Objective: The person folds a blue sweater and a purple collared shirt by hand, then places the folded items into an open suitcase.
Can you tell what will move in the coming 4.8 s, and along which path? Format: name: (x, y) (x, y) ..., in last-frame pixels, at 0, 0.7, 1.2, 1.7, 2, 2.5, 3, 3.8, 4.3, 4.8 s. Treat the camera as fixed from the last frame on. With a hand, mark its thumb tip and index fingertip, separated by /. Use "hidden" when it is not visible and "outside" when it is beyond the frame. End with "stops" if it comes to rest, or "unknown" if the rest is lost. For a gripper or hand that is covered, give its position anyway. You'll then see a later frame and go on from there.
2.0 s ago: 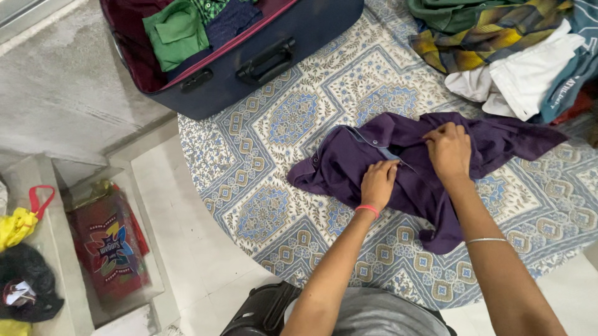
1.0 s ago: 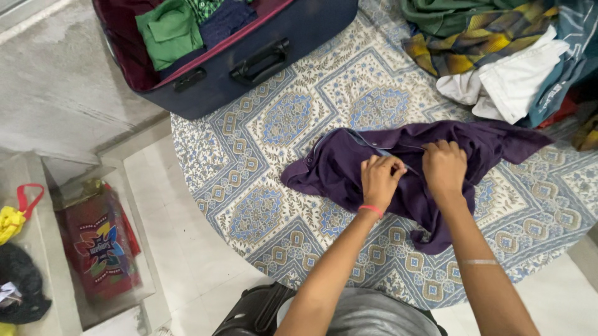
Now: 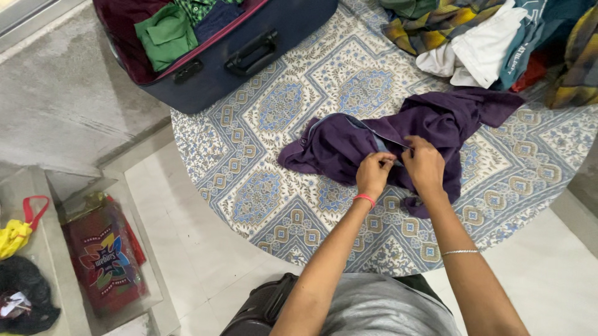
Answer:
purple collared shirt: (402, 142) (403, 140) (407, 140) (403, 139) (407, 142) (409, 142) (405, 143) (397, 124) (396, 122) (394, 130)
left hand: (393, 162)/(393, 158) (403, 155)/(401, 149) (410, 154)/(402, 146) (397, 150)/(384, 147) (396, 147)/(385, 143) (407, 148)/(408, 130) (372, 140)/(379, 135) (350, 77)/(356, 73) (364, 115)/(362, 104) (369, 137)/(367, 125)
right hand: (407, 149)/(409, 141) (416, 146)/(420, 147) (414, 144)/(417, 140) (407, 152)/(407, 143) (405, 154)/(410, 143) (415, 147)/(419, 142) (414, 152)/(415, 142) (445, 116)/(444, 106) (382, 150)/(392, 142) (411, 159)/(406, 157)

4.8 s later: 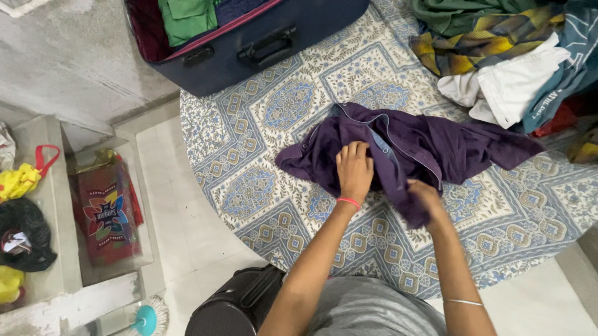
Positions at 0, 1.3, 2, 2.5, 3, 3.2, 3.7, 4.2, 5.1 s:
purple collared shirt: (397, 154) (394, 155) (395, 162) (396, 170) (399, 166) (399, 165) (395, 163) (399, 149) (406, 152)
left hand: (369, 158)/(368, 146) (386, 160)/(383, 160) (392, 177)/(384, 167) (384, 178)/(383, 160) (386, 174)/(392, 165) (381, 165)/(391, 162) (360, 118)/(367, 108) (369, 162)/(371, 156) (396, 171)/(392, 168)
right hand: (410, 186)/(406, 182) (399, 135)/(405, 132) (397, 179)/(400, 170) (397, 183)/(401, 174) (393, 180)/(397, 176) (395, 179)/(397, 174) (423, 176)/(420, 170) (395, 166)/(400, 153) (409, 160)/(411, 157)

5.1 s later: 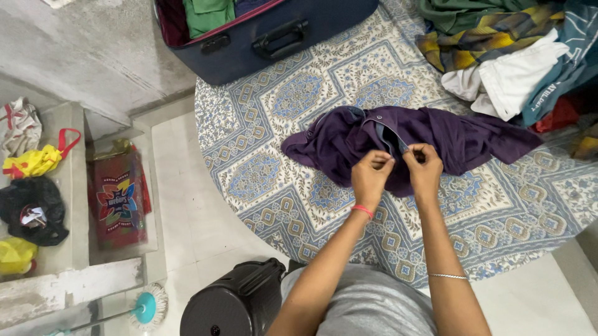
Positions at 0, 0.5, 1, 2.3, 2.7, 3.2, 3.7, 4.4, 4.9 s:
purple collared shirt: (404, 142) (403, 146) (400, 146) (398, 146) (395, 149) (400, 160) (400, 132) (383, 112) (379, 111)
left hand: (393, 159)/(389, 156) (395, 163)/(394, 156) (391, 161)/(383, 146) (377, 149)/(383, 135) (335, 126)/(322, 101) (352, 147)/(350, 119) (354, 97)/(352, 82) (333, 131)/(317, 119) (376, 137)/(363, 135)
right hand: (407, 151)/(410, 149) (404, 163)/(407, 154) (397, 164)/(403, 158) (425, 168)/(422, 161) (412, 154)/(444, 120) (431, 179)/(446, 159) (452, 124)/(462, 120) (413, 179)/(425, 161) (405, 159)/(412, 159)

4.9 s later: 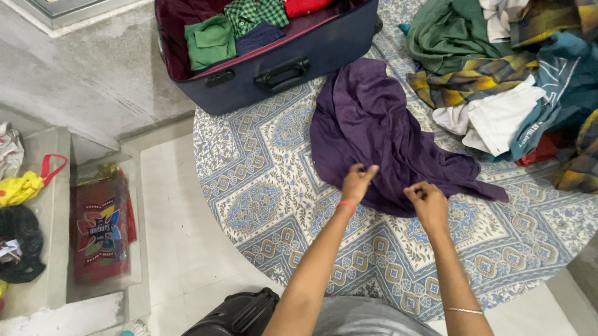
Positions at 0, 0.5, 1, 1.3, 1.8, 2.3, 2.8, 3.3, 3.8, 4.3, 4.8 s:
purple collared shirt: (378, 145) (374, 148) (360, 139) (375, 124) (380, 125) (387, 123) (369, 138) (363, 138) (372, 144) (366, 144) (374, 146)
left hand: (376, 169)/(363, 166) (301, 163)/(311, 159) (264, 164)/(276, 161) (269, 165)/(279, 163) (299, 169)/(292, 156) (345, 141)/(340, 126) (317, 178)/(316, 172) (302, 169)/(301, 151) (296, 172)/(296, 169) (291, 171)/(297, 162) (333, 176)/(335, 167)
right hand: (405, 192)/(412, 191) (441, 180)/(444, 183) (427, 155)/(420, 157) (455, 115)/(493, 90) (403, 168)/(408, 158) (437, 130)/(456, 123) (411, 151)/(421, 146) (447, 122)/(449, 120) (423, 166)/(431, 157) (452, 138)/(457, 138) (392, 188)/(372, 176)

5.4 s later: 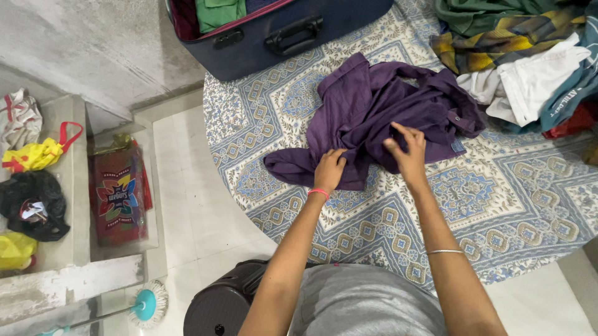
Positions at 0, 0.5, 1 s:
purple collared shirt: (383, 119) (381, 118) (402, 118)
left hand: (344, 158)/(346, 150) (339, 155)/(340, 149) (314, 136)/(315, 128)
right hand: (384, 142)/(394, 127) (375, 158)/(399, 140) (552, 128)/(546, 146)

